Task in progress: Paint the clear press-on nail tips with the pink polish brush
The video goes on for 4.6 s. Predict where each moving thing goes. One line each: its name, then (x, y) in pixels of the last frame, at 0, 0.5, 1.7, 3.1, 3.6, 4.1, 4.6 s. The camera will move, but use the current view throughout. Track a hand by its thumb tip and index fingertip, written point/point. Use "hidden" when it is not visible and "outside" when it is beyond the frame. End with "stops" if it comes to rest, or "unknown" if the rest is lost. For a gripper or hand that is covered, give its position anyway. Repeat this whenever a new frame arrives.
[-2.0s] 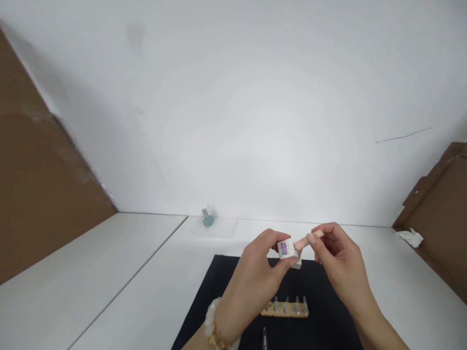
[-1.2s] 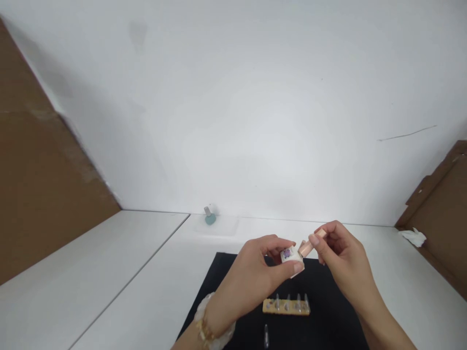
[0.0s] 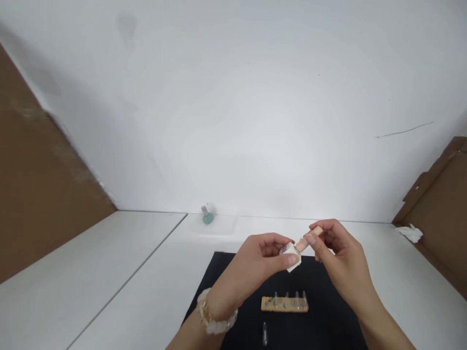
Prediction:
white square nail polish bottle: (291, 256) (290, 251) (289, 253) (287, 245) (287, 247) (288, 249) (290, 254)
left hand: (303, 256)/(299, 250) (298, 257)/(295, 247) (296, 261)/(296, 251) (291, 250)/(293, 242) (289, 255)/(295, 244) (292, 254)/(298, 246) (298, 260)/(298, 248)

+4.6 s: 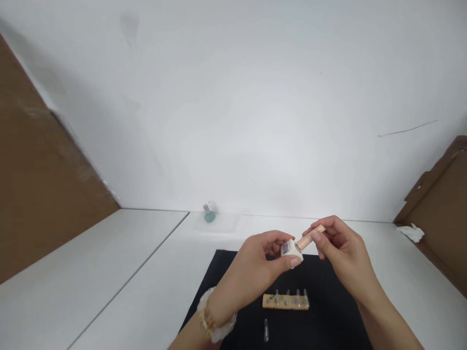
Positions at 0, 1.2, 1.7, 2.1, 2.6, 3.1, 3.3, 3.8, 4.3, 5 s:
white square nail polish bottle: (291, 252) (265, 262) (261, 266) stops
pink polish cap with brush: (311, 236) (329, 226) (332, 234) (328, 234) (331, 237) (322, 252) (314, 260) (302, 268) (306, 251) (306, 272)
clear press-on nail tip on a peg: (266, 330) (266, 330) (266, 330) (266, 330) (271, 312) (291, 276) (285, 277) (286, 280) (294, 286) (295, 289)
left hand: (299, 258)/(299, 247) (266, 266)/(264, 260) (257, 274)/(257, 259) (256, 348)/(260, 338) (272, 311)/(275, 318) (292, 280)/(293, 281) (288, 280)/(289, 283) (287, 284)/(289, 291) (292, 289)/(296, 296) (290, 290)/(302, 297)
right hand: (311, 228)/(312, 231) (337, 213)/(328, 216) (340, 216)/(328, 219) (335, 218)/(325, 222) (337, 218)/(326, 222) (320, 230)/(316, 236) (311, 240)/(313, 247) (300, 259)/(301, 262) (307, 242)/(307, 244) (301, 259)/(305, 263)

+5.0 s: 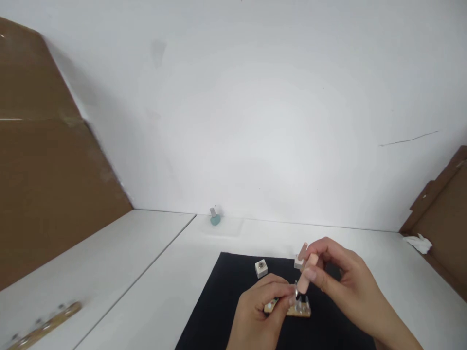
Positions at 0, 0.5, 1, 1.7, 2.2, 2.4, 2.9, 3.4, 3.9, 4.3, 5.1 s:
pink polish cap with brush: (306, 275) (307, 276) (311, 256) (308, 273) (306, 273) (315, 259) (314, 261) (311, 271) (317, 264) (317, 259) (314, 255)
clear press-on nail tip on a peg: (296, 293) (297, 293) (297, 294) (299, 299) (294, 293) (296, 293) (294, 291) (296, 293) (300, 297) (302, 300) (303, 301)
left hand: (291, 294)/(303, 301) (291, 295)/(303, 304) (294, 299)/(301, 304) (301, 302)/(303, 308) (306, 296)/(299, 304) (307, 297)/(300, 302) (306, 292)/(301, 299) (308, 296)/(303, 303) (308, 300)/(304, 306) (302, 302)/(308, 310) (302, 302)/(312, 313)
right hand: (302, 262)/(306, 266) (301, 264)/(306, 269) (307, 249)/(311, 254) (303, 256)/(308, 261) (302, 261)/(307, 265) (309, 248)/(314, 253) (308, 252)/(312, 256) (306, 259)/(311, 262) (311, 253)/(316, 257) (311, 248)/(316, 252) (308, 245)/(314, 252)

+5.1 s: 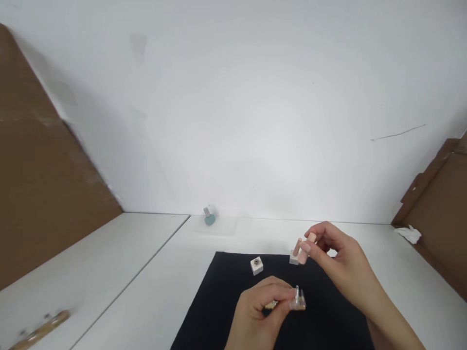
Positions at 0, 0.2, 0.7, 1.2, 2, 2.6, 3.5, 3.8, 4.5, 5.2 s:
pink polish cap with brush: (306, 250) (302, 278) (320, 237) (341, 236) (343, 233) (336, 234) (319, 239) (310, 242) (281, 251) (273, 258)
clear press-on nail tip on a peg: (297, 296) (297, 299) (280, 281) (271, 304) (269, 297) stops
left hand: (296, 296)/(305, 307) (295, 297)/(302, 307) (279, 287)/(281, 288) (273, 308)/(270, 314) (273, 295)/(270, 302) (269, 298)/(268, 306) (268, 301)/(269, 304) (265, 312)/(265, 300) (261, 268)/(262, 262) (266, 275)/(268, 266)
right hand: (300, 241)/(307, 247) (294, 265)/(303, 269) (318, 226)/(323, 233) (341, 223)/(344, 227) (344, 219)/(345, 223) (335, 222)/(338, 227) (316, 229)/(321, 234) (308, 232)/(313, 237) (284, 248)/(277, 246) (275, 257)/(269, 255)

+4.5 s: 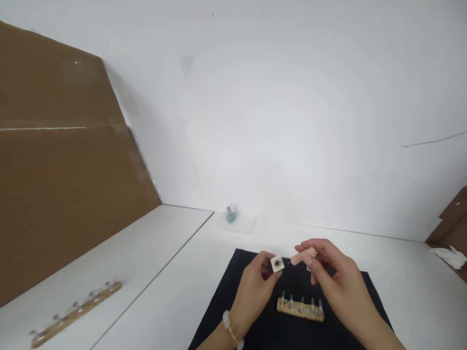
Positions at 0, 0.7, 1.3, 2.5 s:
white square nail polish bottle: (277, 264) (281, 270) (282, 273) (261, 262)
pink polish cap with brush: (301, 257) (293, 262) (291, 265) (264, 251)
left hand: (278, 271)/(279, 265) (283, 279)/(285, 270) (286, 281)/(290, 269) (261, 266)/(261, 258)
right hand: (304, 254)/(297, 251) (295, 262)/(288, 259) (291, 263)/(287, 263) (336, 251)/(335, 257)

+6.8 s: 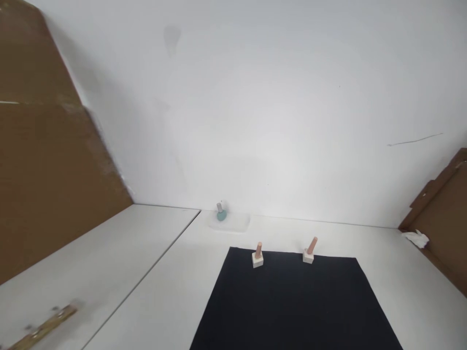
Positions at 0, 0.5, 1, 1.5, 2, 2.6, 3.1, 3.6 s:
short wooden stand with clear nail tips: hidden (289, 321) (299, 313) (302, 315) (307, 323) (312, 333) (300, 317) (298, 313)

